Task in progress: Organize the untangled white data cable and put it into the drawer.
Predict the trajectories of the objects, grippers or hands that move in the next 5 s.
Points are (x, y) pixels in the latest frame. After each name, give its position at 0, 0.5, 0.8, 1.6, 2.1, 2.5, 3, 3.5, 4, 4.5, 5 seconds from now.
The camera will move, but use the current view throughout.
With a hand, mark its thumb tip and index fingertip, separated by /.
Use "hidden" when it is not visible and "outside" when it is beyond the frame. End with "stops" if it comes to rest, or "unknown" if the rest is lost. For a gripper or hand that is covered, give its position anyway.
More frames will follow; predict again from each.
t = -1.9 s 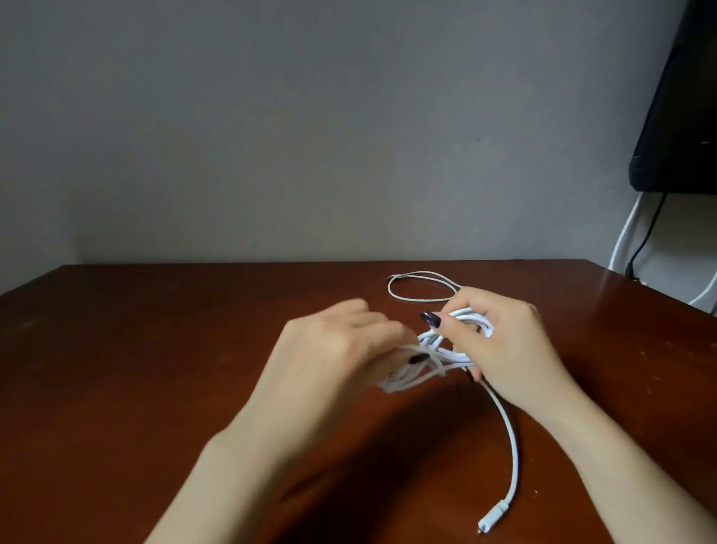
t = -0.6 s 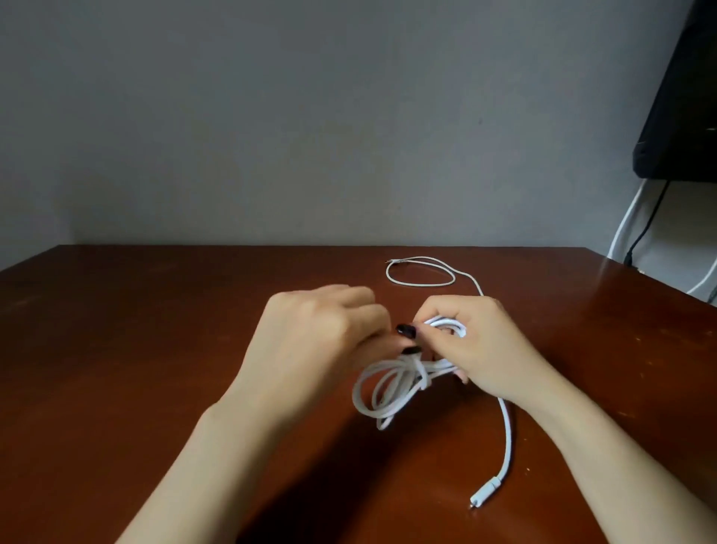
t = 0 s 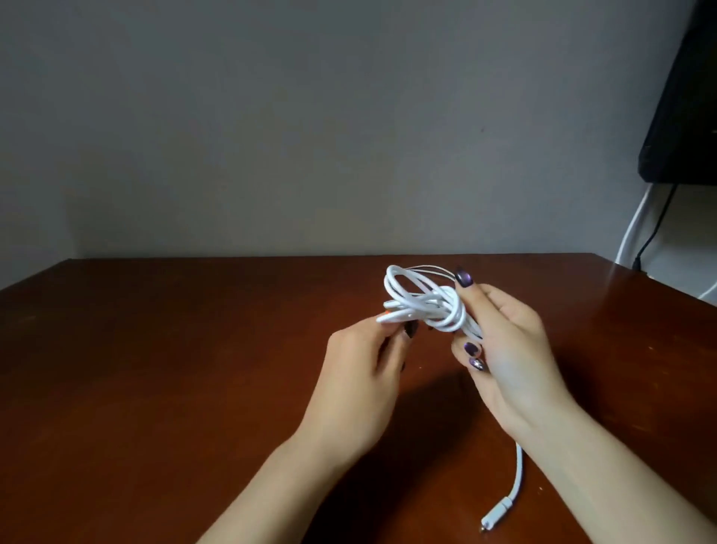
coiled white data cable: (440, 308) (442, 324) (447, 325) (423, 311) (401, 327) (436, 329) (434, 345) (400, 347) (394, 335) (391, 323) (412, 339)
left hand: (405, 322)/(418, 364) (399, 414)/(407, 410) (409, 415)/(412, 419) (412, 312)/(397, 323) (385, 290)/(372, 312) (418, 329)/(414, 334) (429, 353)/(412, 367) (431, 367)/(418, 354) (418, 345)/(420, 344) (404, 325)/(399, 303) (440, 360)/(417, 273)
right hand: (457, 277)/(451, 301) (458, 291)/(459, 320) (460, 298)/(461, 321) (448, 293)/(448, 300) (437, 303)/(414, 315) (463, 285)/(423, 324) (451, 299)/(409, 326) (421, 316)/(402, 329) (421, 321)/(393, 309) (409, 338)/(391, 293) (424, 317)/(420, 286)

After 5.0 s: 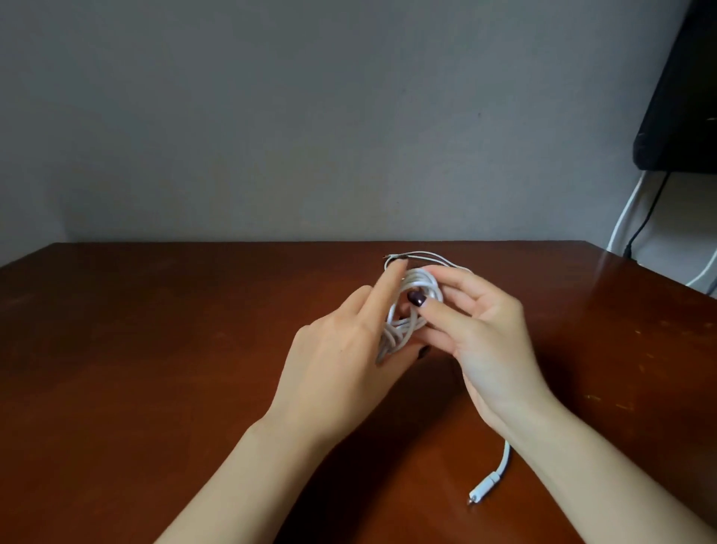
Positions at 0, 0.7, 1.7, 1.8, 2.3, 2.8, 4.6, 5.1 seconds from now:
coiled white data cable: (404, 320) (392, 310) (385, 317) (378, 318) (387, 319) (392, 326) (299, 349) hidden
left hand: (431, 340)/(410, 254) (396, 315)/(394, 270) (393, 325)/(394, 276) (387, 325)/(388, 277) (403, 326)/(400, 267) (406, 341)/(407, 265) (261, 324)/(264, 365) unknown
right hand: (417, 299)/(413, 268) (407, 296)/(396, 262) (404, 308)/(390, 278) (395, 308)/(388, 281) (397, 317)/(403, 285) (400, 320)/(405, 287) (336, 333)/(333, 305) unknown

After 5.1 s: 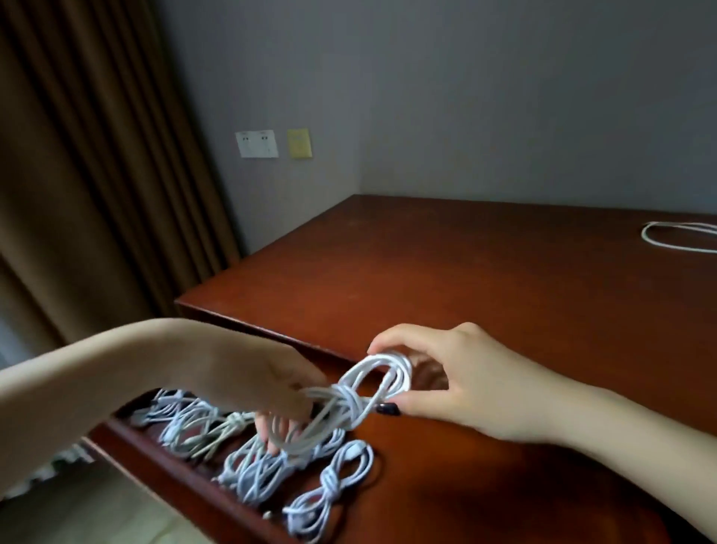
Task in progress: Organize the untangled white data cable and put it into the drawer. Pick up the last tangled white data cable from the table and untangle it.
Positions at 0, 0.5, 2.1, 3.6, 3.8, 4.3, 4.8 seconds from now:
coiled white data cable: (345, 404) (365, 464) (400, 517) hidden hidden hidden hidden
white USB data cable: (683, 227) (683, 227) (683, 227) (714, 220) (686, 225) outside (684, 236)
right hand: (380, 400)/(361, 354) (386, 460)/(363, 432) (455, 404)/(434, 379) outside/(694, 257) (695, 252)/(665, 238) outside/(712, 237) (686, 263)/(658, 252)

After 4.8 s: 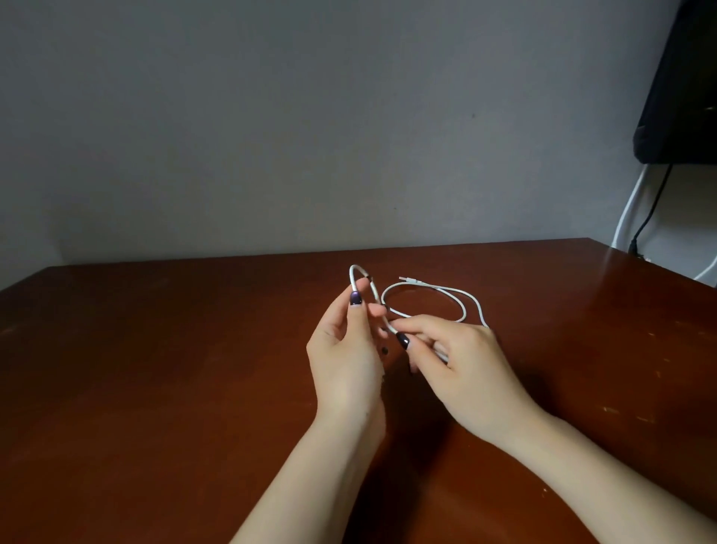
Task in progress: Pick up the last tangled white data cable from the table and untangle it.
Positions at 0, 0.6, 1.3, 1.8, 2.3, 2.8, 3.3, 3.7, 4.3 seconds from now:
white USB data cable: (394, 320) (395, 308) (372, 327) (378, 357) (423, 325) (443, 346) (391, 311) (416, 324) (395, 325)
left hand: (359, 299)/(373, 277) (403, 319)/(431, 314) (336, 277)/(362, 266) (336, 288)/(356, 274) (405, 311)/(427, 343) (416, 304)/(459, 336) (370, 292)/(417, 300) (391, 307)/(422, 312) (399, 299)/(423, 303)
right hand: (409, 334)/(385, 323) (416, 327)/(394, 302) (401, 347)/(396, 357) (397, 360)/(389, 361) (403, 360)/(421, 337) (435, 321)/(445, 295) (456, 289)/(440, 304) (460, 286)/(443, 285) (428, 322)/(400, 276)

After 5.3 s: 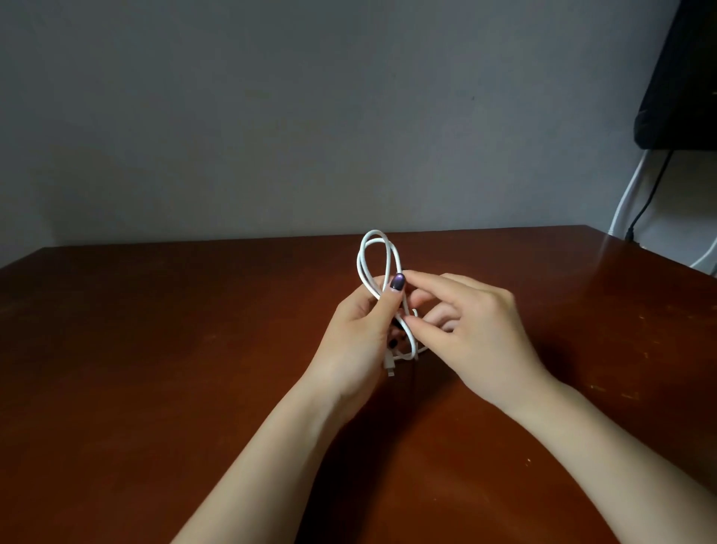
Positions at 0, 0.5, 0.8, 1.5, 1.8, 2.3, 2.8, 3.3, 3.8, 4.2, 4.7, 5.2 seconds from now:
white USB data cable: (385, 292) (360, 305) (334, 302) (373, 362) (398, 352) (409, 340) (414, 363) (416, 335) (419, 335) (431, 337) (348, 287) (380, 305)
left hand: (403, 276)/(425, 293) (350, 268)/(366, 281) unknown
right hand: (402, 313)/(393, 275) (389, 321)/(378, 293) (389, 339)/(389, 347) (395, 372)/(383, 349) (402, 345)/(410, 313) (401, 336)/(427, 304) (411, 337)/(427, 305) (426, 298)/(414, 290) (426, 285)/(421, 286) (425, 289)/(438, 303) (450, 266)/(421, 267) (401, 327)/(389, 345)

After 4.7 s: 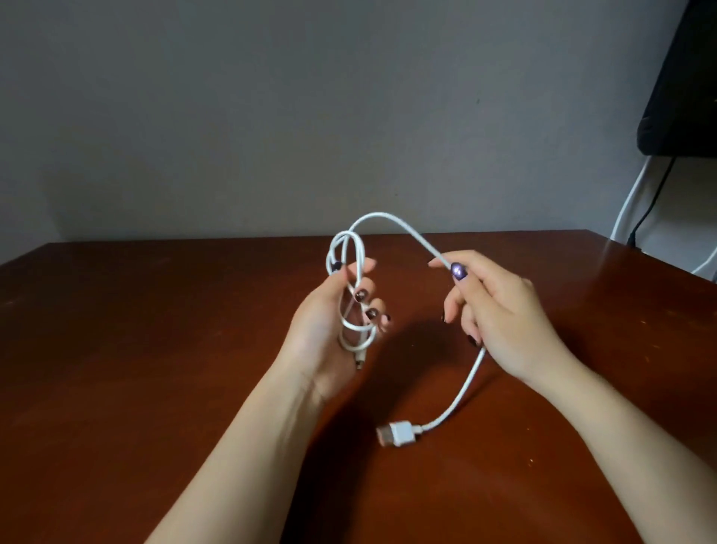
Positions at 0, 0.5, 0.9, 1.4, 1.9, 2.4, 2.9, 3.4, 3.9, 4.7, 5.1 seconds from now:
white USB data cable: (354, 286) (385, 305) (382, 302) (381, 309) (296, 300) (326, 305) (368, 319) (407, 334) (418, 352) (453, 322) (466, 312)
left hand: (360, 264)/(379, 264) (371, 284)/(411, 292) (370, 273)/(407, 281) (375, 281)/(412, 278) (284, 274)/(303, 259) (333, 287)/(340, 288) unknown
right hand: (456, 267)/(426, 267) (406, 326)/(394, 344) (403, 329)/(434, 362) (394, 330)/(418, 366) (377, 345)/(369, 347) (402, 307)/(397, 323) unknown

